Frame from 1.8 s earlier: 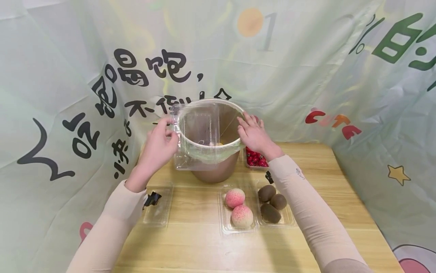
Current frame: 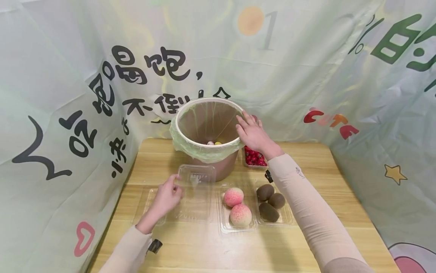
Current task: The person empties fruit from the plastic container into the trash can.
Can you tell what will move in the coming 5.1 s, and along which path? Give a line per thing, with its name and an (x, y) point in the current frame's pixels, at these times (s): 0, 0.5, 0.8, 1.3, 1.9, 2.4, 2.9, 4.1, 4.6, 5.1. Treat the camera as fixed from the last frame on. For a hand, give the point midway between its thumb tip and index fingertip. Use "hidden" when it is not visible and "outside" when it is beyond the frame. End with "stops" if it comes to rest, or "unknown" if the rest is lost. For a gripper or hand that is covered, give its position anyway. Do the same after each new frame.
empty clear plastic container: (195, 192) (194, 200) (194, 205) (194, 209) stops
left hand: (184, 184) (183, 191) (182, 194) (182, 197) (181, 196) (189, 190) (212, 195) (224, 199) stops

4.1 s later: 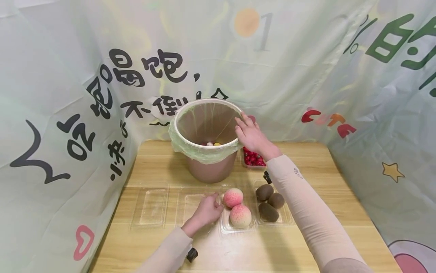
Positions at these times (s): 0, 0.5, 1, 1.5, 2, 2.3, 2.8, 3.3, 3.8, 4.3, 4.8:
clear plastic peach container: (236, 209) (236, 209) (237, 209) (236, 210) (235, 210) (234, 208) (232, 203) (228, 196) (224, 190) (223, 185) (220, 173)
smaller pink peach: (233, 198) (233, 198) (233, 198) (235, 200) (234, 199) (234, 196) (231, 191) (225, 184) (220, 178) (219, 173) (214, 160)
larger pink peach: (240, 217) (240, 217) (240, 217) (239, 220) (238, 219) (238, 217) (235, 213) (230, 206) (227, 202) (226, 198) (222, 187)
left hand: (224, 200) (223, 198) (223, 201) (224, 204) (223, 204) (222, 201) (219, 196) (212, 189) (207, 183) (207, 179) (204, 167)

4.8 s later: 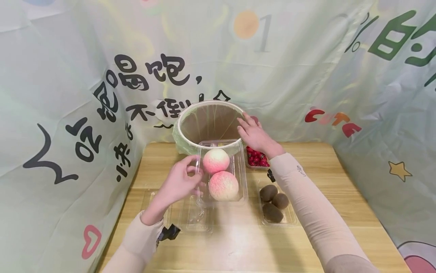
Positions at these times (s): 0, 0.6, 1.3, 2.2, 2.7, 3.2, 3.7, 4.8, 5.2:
clear plastic peach container: (221, 173) (219, 153) (210, 124) (203, 115) (205, 117) (205, 115) (202, 111) (197, 107) (195, 106)
smaller pink peach: (216, 161) (212, 142) (201, 114) (196, 106) (201, 109) (201, 108) (198, 106) (192, 103) (191, 104)
larger pink peach: (223, 187) (221, 167) (213, 133) (208, 125) (206, 127) (205, 125) (206, 122) (206, 116) (203, 116)
left hand: (206, 167) (202, 147) (193, 119) (187, 110) (187, 112) (185, 111) (184, 111) stops

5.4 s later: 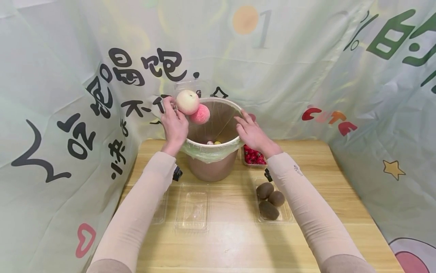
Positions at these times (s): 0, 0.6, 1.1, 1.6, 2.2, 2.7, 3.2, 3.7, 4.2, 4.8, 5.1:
clear plastic peach container: (192, 103) (190, 104) (188, 102) (189, 103) (194, 104) (199, 110) (207, 125) (215, 147) (220, 166) (227, 187) (228, 192)
smaller pink peach: (187, 102) (192, 108) (200, 142) stops
left hand: (179, 105) (177, 104) (175, 104) (176, 105) (178, 107) (182, 109) (190, 124) (199, 145) (205, 162) (214, 182) (216, 190)

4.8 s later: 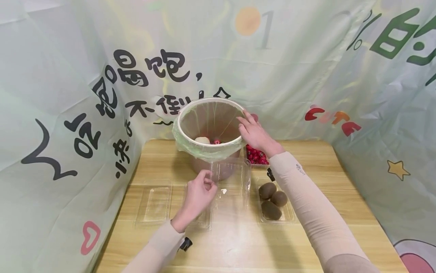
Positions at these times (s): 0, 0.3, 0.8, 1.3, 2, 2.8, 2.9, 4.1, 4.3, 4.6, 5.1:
clear plastic peach container: (230, 187) (230, 192) (232, 198) (233, 200) (237, 205) stops
left hand: (217, 181) (219, 190) (221, 198) (222, 198) (224, 196) (225, 199) (225, 198) (167, 122) (176, 112) (188, 108) (193, 113)

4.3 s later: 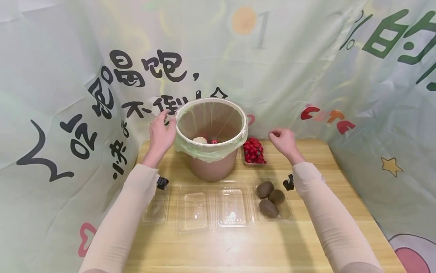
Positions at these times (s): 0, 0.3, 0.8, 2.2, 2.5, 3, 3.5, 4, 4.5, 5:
plastic container of red berries and cherries: (253, 151) (253, 151) (253, 151) (253, 151) (253, 151) (254, 152) (255, 146) (258, 134) (260, 124) (263, 118)
left hand: (173, 112) (185, 108) (191, 113) (191, 114) unknown
right hand: (274, 133) (280, 141) (279, 147) (271, 157) (271, 158) (272, 158) (274, 153) (279, 140) (283, 129) (287, 123)

